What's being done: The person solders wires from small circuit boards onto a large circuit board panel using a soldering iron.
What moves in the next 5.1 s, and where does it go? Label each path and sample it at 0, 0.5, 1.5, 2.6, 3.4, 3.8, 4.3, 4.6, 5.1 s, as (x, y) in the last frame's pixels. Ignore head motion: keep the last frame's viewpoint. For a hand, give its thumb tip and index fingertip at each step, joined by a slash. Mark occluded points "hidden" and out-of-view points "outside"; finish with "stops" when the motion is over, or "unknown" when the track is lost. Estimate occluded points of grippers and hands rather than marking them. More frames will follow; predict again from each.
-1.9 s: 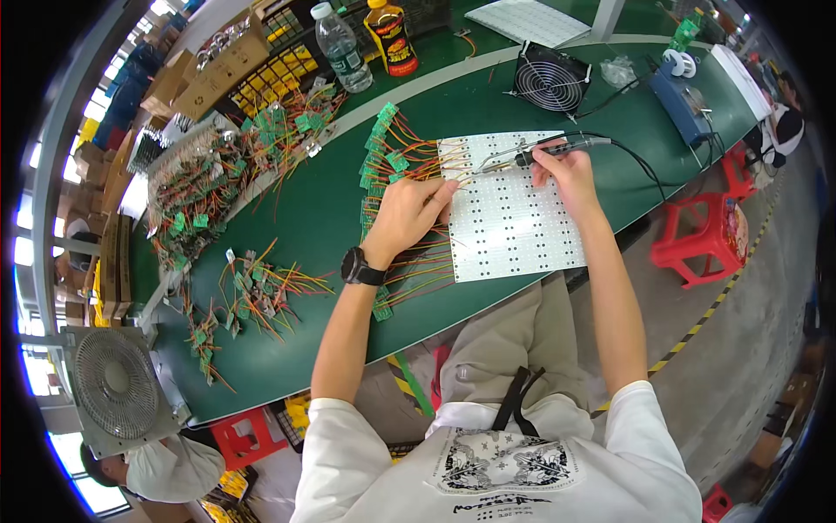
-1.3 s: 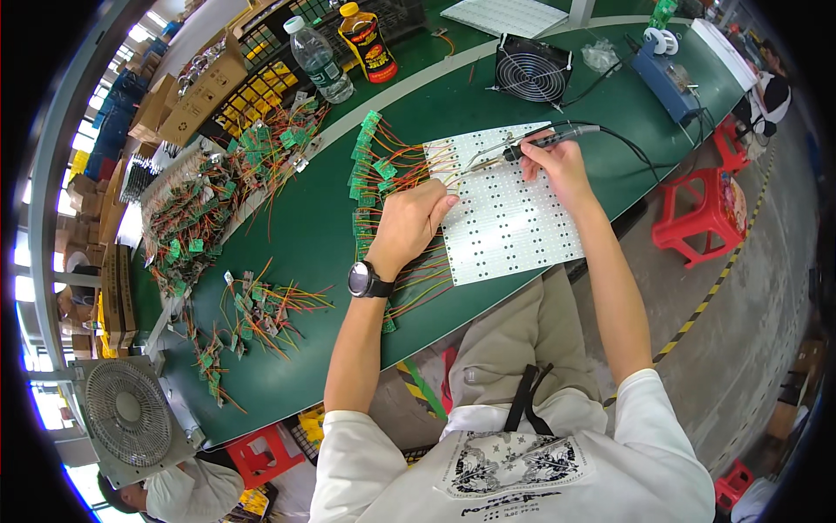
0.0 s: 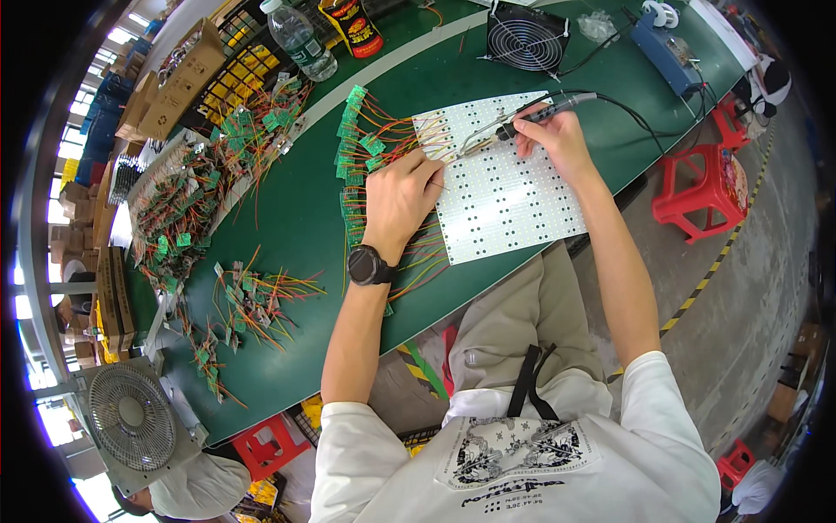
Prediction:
small green circuit board with wires: hidden hidden hidden (219, 257) (340, 234) hidden hidden hidden hidden
left hand: (439, 171)/(436, 167) (439, 171)/(436, 168) (435, 179)/(429, 154) (211, 251)/(209, 250) (329, 204)/(332, 197) (427, 173)/(430, 165) (437, 186)/(435, 181) stops

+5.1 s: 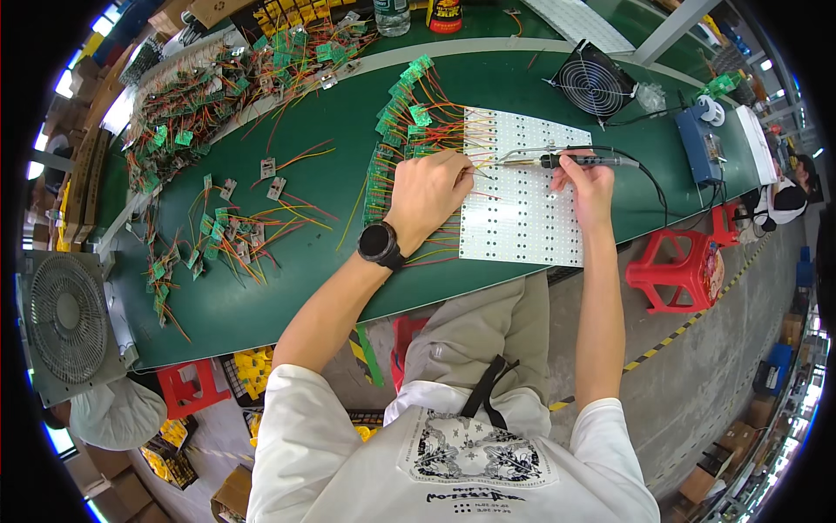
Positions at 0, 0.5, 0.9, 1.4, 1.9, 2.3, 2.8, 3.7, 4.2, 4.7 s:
left hand: (465, 176)/(464, 170) (471, 173)/(470, 168) (489, 191)/(479, 187) (481, 181)/(476, 176) (470, 180)/(464, 174) (469, 177)/(460, 174) (468, 178)/(459, 175) (477, 179)/(473, 168) (276, 204)/(275, 189) (281, 167)/(283, 155)

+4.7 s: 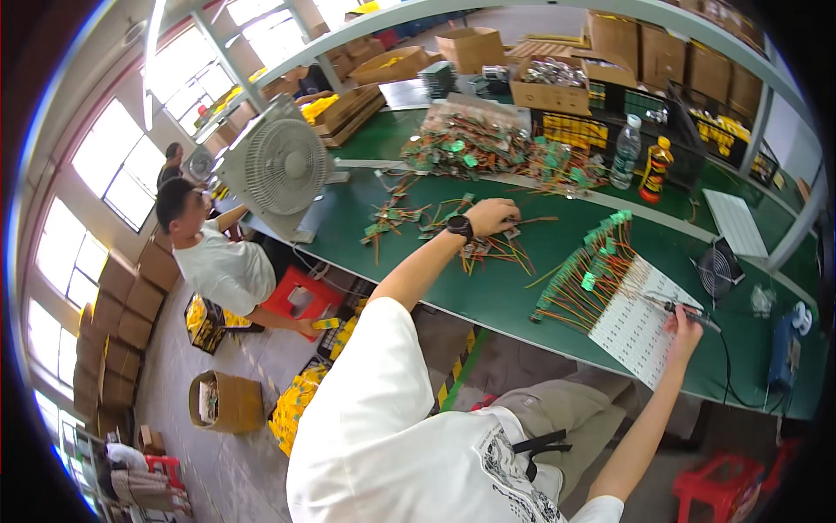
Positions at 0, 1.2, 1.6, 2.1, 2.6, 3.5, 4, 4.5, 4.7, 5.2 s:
small green circuit board with wires: (511, 217) (562, 285) (595, 292) hidden hidden hidden hidden hidden hidden hidden
left hand: (511, 224)/(516, 219) (568, 267)/(573, 266) (610, 270)/(615, 268) (613, 297)/(613, 294) (615, 300)/(615, 297) (616, 298)/(615, 295) (616, 299)/(616, 295) (614, 312)/(612, 304) (613, 309)/(610, 303) (613, 302)/(614, 296)

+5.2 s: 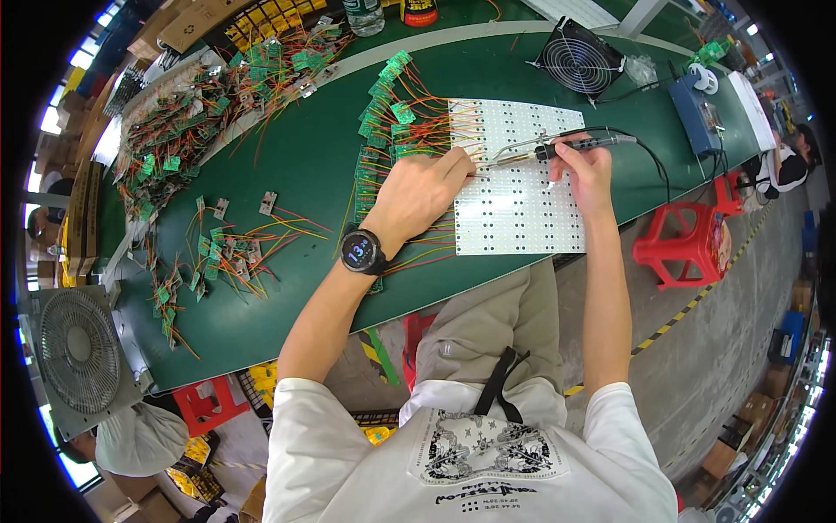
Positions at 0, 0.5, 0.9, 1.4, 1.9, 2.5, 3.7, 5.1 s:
small green circuit board with wires: (268, 203) (268, 203) (268, 203) (268, 203) (268, 203) (268, 203) (272, 233) (366, 203)
left hand: (464, 180)/(460, 173) (453, 180)/(463, 172) (454, 181)/(463, 172) (455, 181)/(466, 172) (456, 181)/(467, 172) (337, 189)/(340, 166) (291, 233)/(286, 220) (392, 168)/(392, 159)

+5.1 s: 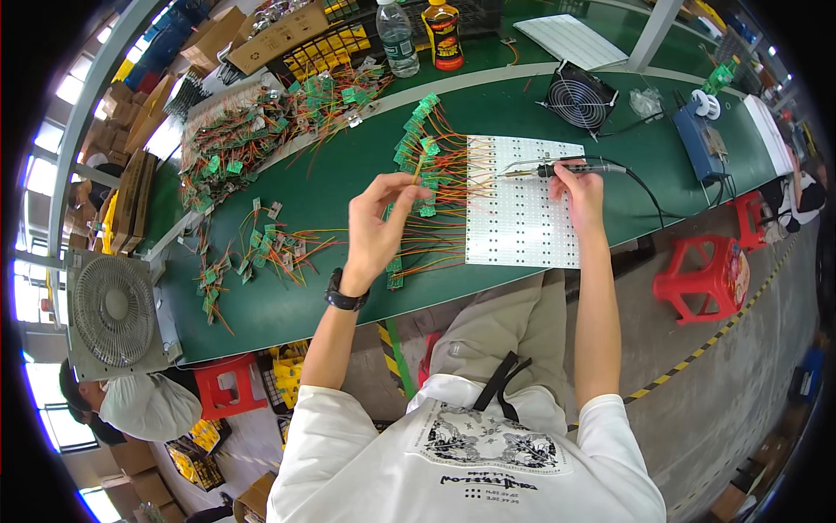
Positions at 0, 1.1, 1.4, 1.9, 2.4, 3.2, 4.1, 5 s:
soldering iron: (559, 170) (560, 171) (564, 173) (566, 172) (578, 168) (565, 197) hidden (569, 196)
left hand: (414, 188)/(415, 182) (473, 199)/(468, 196) (471, 197)/(465, 195) (459, 186)/(460, 181) (476, 210)/(474, 207) (476, 209)/(476, 205) (475, 209)/(475, 204) (485, 215)/(474, 221)
right hand: (558, 168)/(555, 166) (559, 169)/(558, 168) (564, 172)/(561, 168) (565, 171)/(562, 166) (576, 165)/(577, 161) (563, 197)/(562, 190) unknown

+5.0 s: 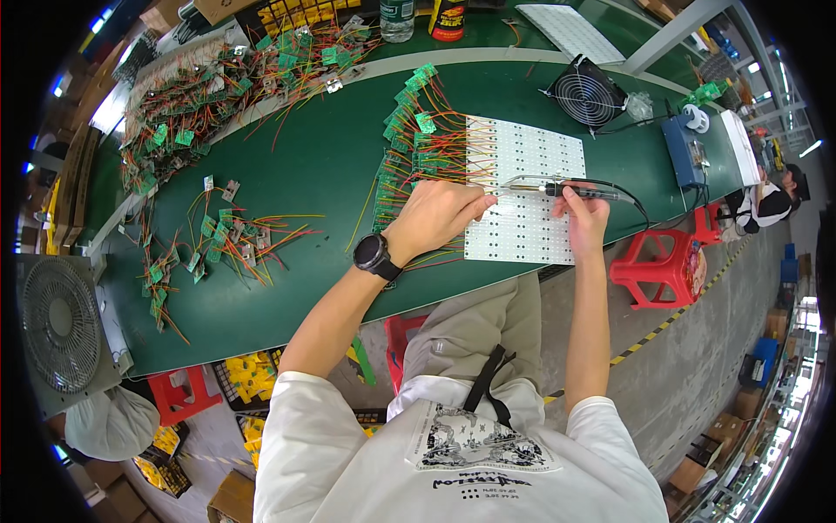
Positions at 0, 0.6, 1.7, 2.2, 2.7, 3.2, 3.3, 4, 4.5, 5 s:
small green circuit board with wires: hidden hidden hidden hidden (265, 242) (265, 242) (265, 242) (329, 247) (333, 268) (341, 280)
left hand: (487, 207)/(472, 211) (482, 205)/(483, 198) unknown

